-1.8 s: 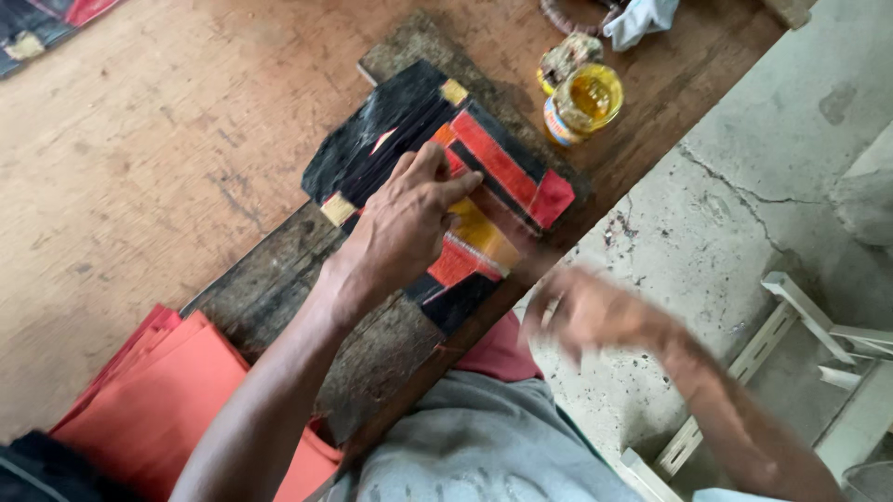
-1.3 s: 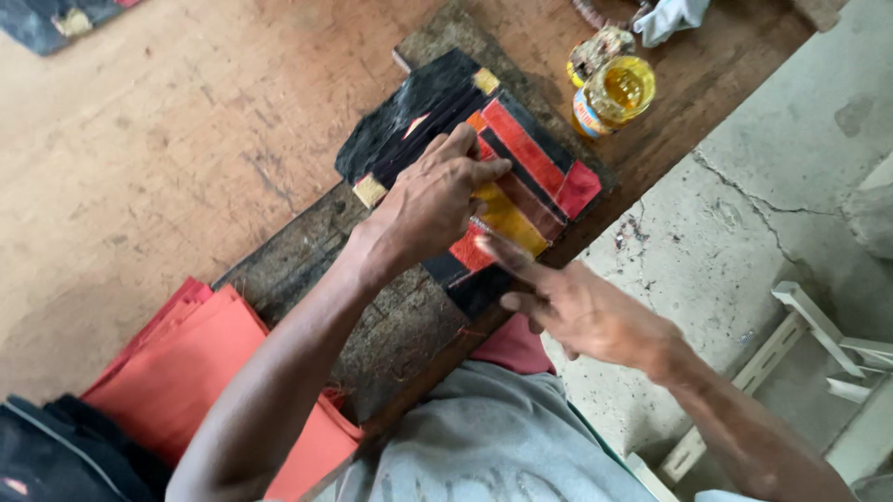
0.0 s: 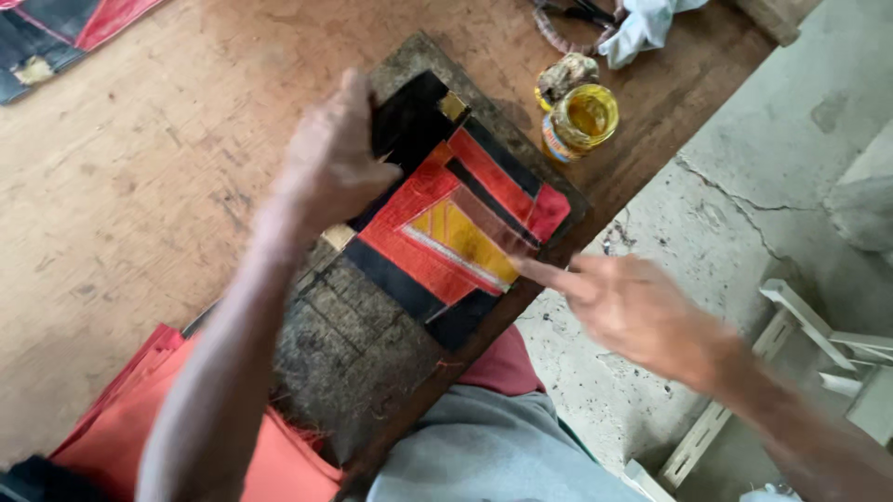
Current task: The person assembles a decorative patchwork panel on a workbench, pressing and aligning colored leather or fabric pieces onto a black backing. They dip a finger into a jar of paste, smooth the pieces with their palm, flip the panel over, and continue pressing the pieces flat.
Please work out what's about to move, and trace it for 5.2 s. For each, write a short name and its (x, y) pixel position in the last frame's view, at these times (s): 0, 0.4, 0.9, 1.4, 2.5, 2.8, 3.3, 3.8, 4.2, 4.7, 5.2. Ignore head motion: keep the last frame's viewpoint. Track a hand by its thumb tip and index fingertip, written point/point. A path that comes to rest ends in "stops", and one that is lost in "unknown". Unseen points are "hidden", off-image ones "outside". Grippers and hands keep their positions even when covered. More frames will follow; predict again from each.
patchwork panel with red, brown and yellow stripes: (440, 212) (382, 180) (455, 207) (457, 204) (452, 215) (446, 216) (448, 215) (450, 218) (446, 219) (457, 216) (451, 213)
left hand: (393, 169)/(368, 116) (311, 198)/(296, 154) (412, 250)/(340, 202) (417, 254)/(349, 207) (405, 279)/(359, 205) (404, 280)/(358, 205) (400, 277)/(364, 216) (402, 278)/(357, 212) (405, 277)/(361, 215) (429, 220)/(378, 149) (442, 207)/(394, 135)
right hand: (575, 293)/(521, 252) (623, 177)/(601, 114) (584, 164)/(571, 121) (625, 188)/(607, 135) (557, 337)/(544, 266) (509, 413)/(469, 350) (501, 386)/(448, 324) (509, 346)/(462, 312) (586, 282)/(555, 231) (616, 177)/(586, 126) (619, 183)/(609, 143)

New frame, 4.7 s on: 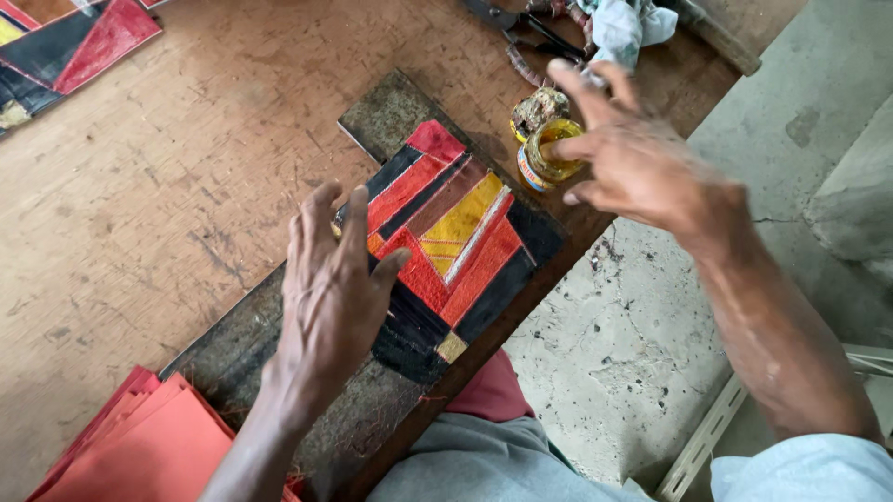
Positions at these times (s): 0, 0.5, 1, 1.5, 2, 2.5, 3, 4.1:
left hand: (407, 256)/(354, 188) (421, 240)/(371, 172) (421, 240)/(369, 177) (420, 242)/(371, 178) (420, 239)/(371, 172) (424, 240)/(370, 174) (415, 242)/(373, 171) (417, 242)/(375, 167)
right hand: (593, 206)/(561, 157) (595, 213)/(582, 176) (581, 312)/(556, 233) (537, 384)/(499, 287) (508, 387)/(449, 341) (485, 421)/(430, 370) (482, 430)/(452, 368) (582, 210)/(559, 159)

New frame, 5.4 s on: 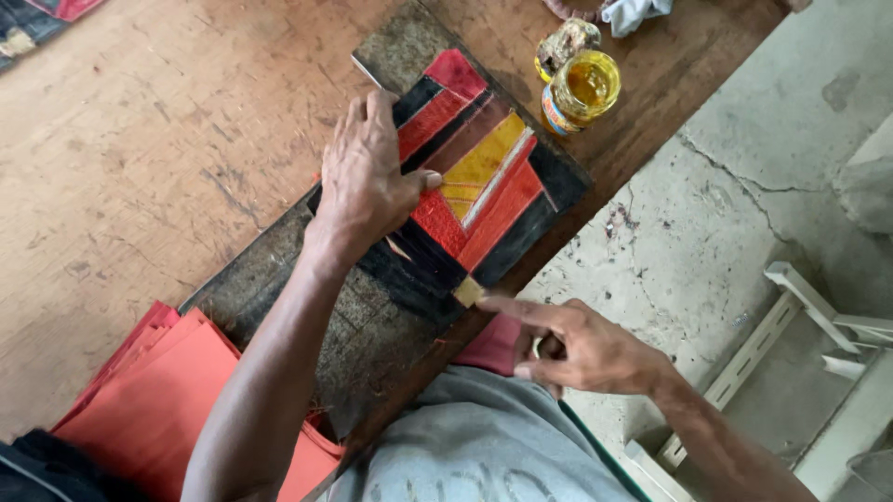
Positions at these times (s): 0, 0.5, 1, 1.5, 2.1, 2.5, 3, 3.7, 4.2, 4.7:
patchwork panel with red, brown and yellow stripes: (451, 185) (450, 180) (450, 188) (446, 186) (434, 201) (431, 214) (382, 175) (3, 159) outside outside
left hand: (438, 177)/(390, 98) (438, 180)/(393, 107) (440, 183)/(397, 109) (439, 181)/(401, 105) (430, 189)/(423, 98) (404, 176)/(468, 126) (216, 258)/(89, 192) outside (63, 279)/(19, 224) outside
right hand: (528, 361)/(499, 293) (530, 346)/(482, 294) (601, 242)/(573, 156) (603, 251)/(548, 166) (586, 264)/(553, 208) (565, 227)/(604, 107) (458, 120)/outside outside outside outside

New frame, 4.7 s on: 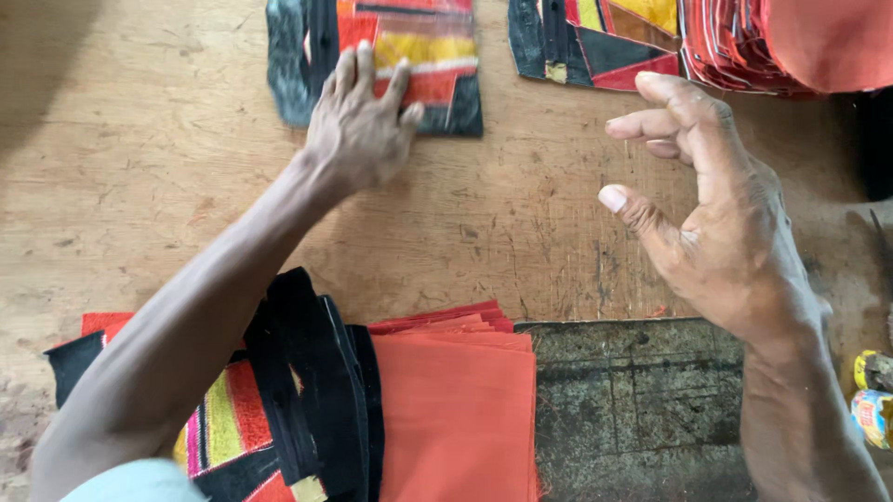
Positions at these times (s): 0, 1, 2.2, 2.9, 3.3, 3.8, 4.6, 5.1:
patchwork panel with red, brown and yellow stripes: (377, 53) (481, 49) (481, 49) (481, 49) (481, 49) (481, 49) hidden hidden
patchwork panel with red triangles and magenta stripe: (223, 404) (223, 404) (407, 492) (759, 401) (765, 401) (749, 402) (758, 400) (760, 398)
left hand: (417, 104)/(398, 54) (489, 335)/(478, 294) (387, 433)/(314, 406) (707, 353)/(723, 286) (738, 358)/(758, 295) (704, 372)/(740, 332) (721, 384)/(762, 327) (723, 394)/(769, 321)
right hand: (598, 193)/(649, 76) (574, 298)/(606, 194) (571, 473)/(667, 363) outside (887, 493)/outside (859, 463)/(866, 426) outside outside/(869, 494)

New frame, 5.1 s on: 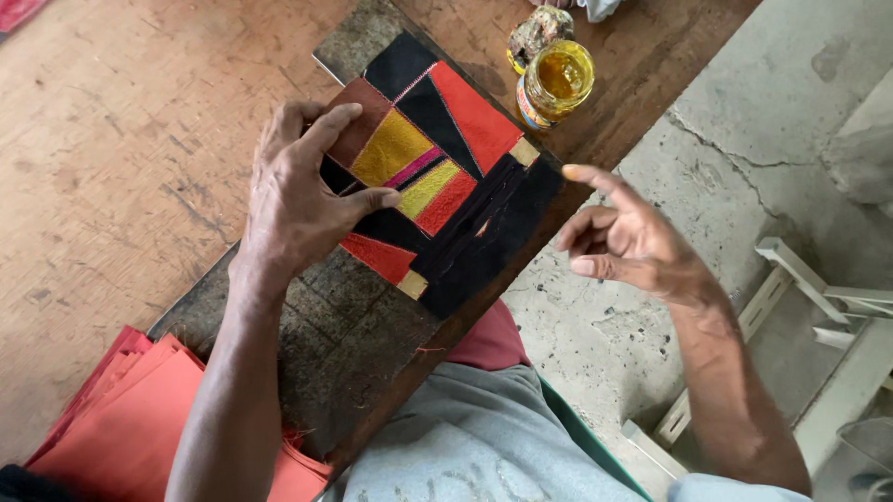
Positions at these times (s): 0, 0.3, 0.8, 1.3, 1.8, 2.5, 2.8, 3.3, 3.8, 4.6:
left hand: (391, 201)/(353, 108) (396, 207)/(354, 104) (398, 201)/(351, 106) (397, 196)/(347, 108) (412, 185)/(397, 103) (444, 205)/(444, 142) (444, 203)/(439, 142) (453, 186)/(448, 125) (482, 168)/(484, 112) (424, 196)/(371, 77)
right hand: (580, 263)/(571, 166) (566, 286)/(536, 209) (530, 314)/(525, 246) (501, 346)/(478, 281) (512, 318)/(491, 252) (567, 277)/(524, 225) (594, 226)/(558, 166) (566, 250)/(553, 197) (573, 135)/(550, 90) (675, 120)/(687, 47)

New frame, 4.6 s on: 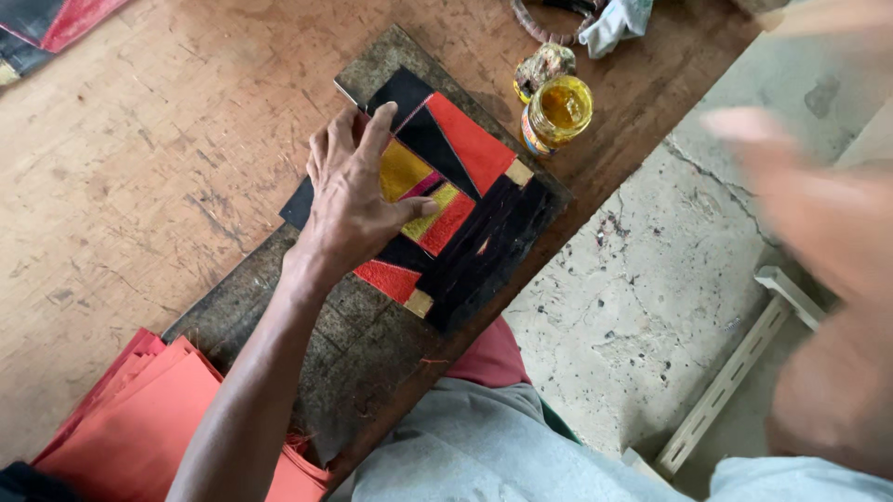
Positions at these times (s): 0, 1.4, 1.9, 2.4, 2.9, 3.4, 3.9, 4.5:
left hand: (433, 219)/(388, 107) (438, 213)/(392, 111) (441, 208)/(392, 109) (438, 213)/(399, 114) (449, 217)/(486, 179) (463, 223)/(487, 181) (461, 219)/(483, 180) (462, 191)/(484, 118)
right hand: (669, 157)/(680, 93) (509, 368)/(453, 295) (523, 353)/(454, 307) (524, 357)/(463, 311) (596, 250)/(555, 196) (563, 305)/(510, 238) (533, 331)/(500, 274) (590, 165)/(557, 114)

